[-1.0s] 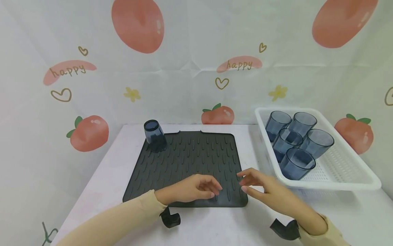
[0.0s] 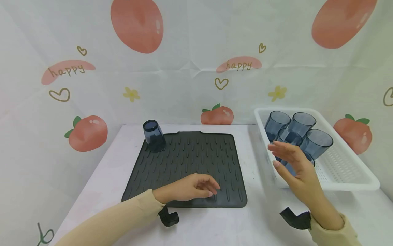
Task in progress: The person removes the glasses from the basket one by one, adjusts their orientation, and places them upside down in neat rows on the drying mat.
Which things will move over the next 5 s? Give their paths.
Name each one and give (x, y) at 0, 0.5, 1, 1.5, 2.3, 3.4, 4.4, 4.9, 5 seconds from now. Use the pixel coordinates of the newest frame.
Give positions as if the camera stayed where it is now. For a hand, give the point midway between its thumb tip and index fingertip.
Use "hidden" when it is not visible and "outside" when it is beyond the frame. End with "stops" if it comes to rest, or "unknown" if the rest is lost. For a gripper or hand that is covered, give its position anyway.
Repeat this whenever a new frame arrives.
left hand: (214, 193) (214, 193) (214, 194) (214, 194) (213, 194) (211, 201) stops
right hand: (274, 154) (290, 146) (302, 144) (305, 147) (301, 153) (296, 156) (295, 159) stops

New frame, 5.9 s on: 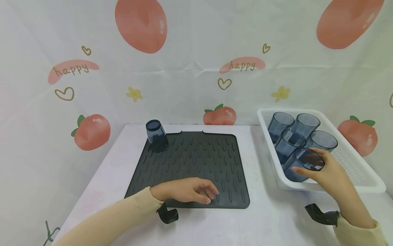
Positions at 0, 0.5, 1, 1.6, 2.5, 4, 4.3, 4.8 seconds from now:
blue translucent glass: (303, 165) (309, 162) (317, 151) (303, 148) (270, 161) (242, 173) stops
left hand: (212, 200) (212, 200) (212, 199) (213, 199) (213, 197) (223, 179) (225, 181) (227, 179)
right hand: (303, 158) (310, 154) (323, 145) (317, 145) (280, 158) (250, 170) stops

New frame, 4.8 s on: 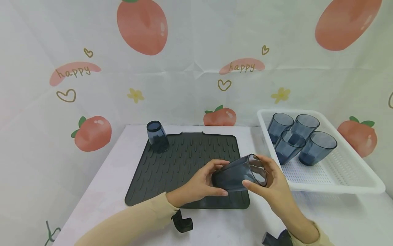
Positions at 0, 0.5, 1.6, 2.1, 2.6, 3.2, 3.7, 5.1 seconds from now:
blue translucent glass: (239, 174) (237, 174) (230, 175) (222, 173) (213, 168) (204, 160) (198, 149) (188, 126)
left hand: (227, 180) (225, 179) (214, 173) (209, 167) (202, 160) (198, 151) (193, 143) (185, 116)
right hand: (248, 170) (248, 170) (244, 179) (240, 197) (237, 215) stops

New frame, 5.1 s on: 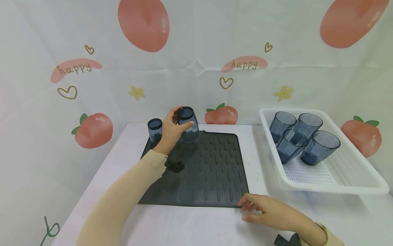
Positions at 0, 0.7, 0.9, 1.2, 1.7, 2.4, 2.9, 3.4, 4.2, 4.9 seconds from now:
blue translucent glass: (189, 124) (191, 131) (191, 133) stops
left hand: (186, 114) (190, 121) (189, 123) (189, 124) (189, 125) (189, 126) (189, 126) (189, 127) (188, 124) (184, 116)

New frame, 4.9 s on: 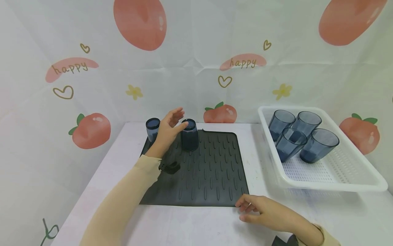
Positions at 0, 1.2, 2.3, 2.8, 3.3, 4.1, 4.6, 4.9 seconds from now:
left hand: (183, 116) (210, 176) (211, 193) stops
right hand: (237, 216) (236, 214) (237, 215) (240, 209) (247, 195) (293, 138) (324, 113) (328, 111)

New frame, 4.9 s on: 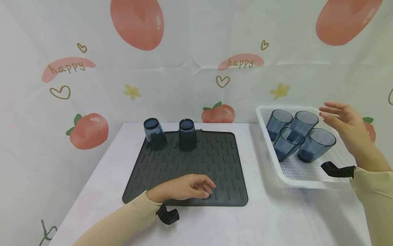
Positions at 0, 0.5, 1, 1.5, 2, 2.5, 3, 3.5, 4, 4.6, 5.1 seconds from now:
blue translucent glass: (316, 146) (316, 146) (316, 146) (316, 146) (316, 146) (316, 146) (316, 146) (318, 149) (325, 149) (331, 145) (340, 139)
right hand: (325, 111) (321, 116) (320, 130) (316, 135) (316, 137) (315, 138) (315, 138) (318, 140) (327, 139) (334, 132) (349, 126)

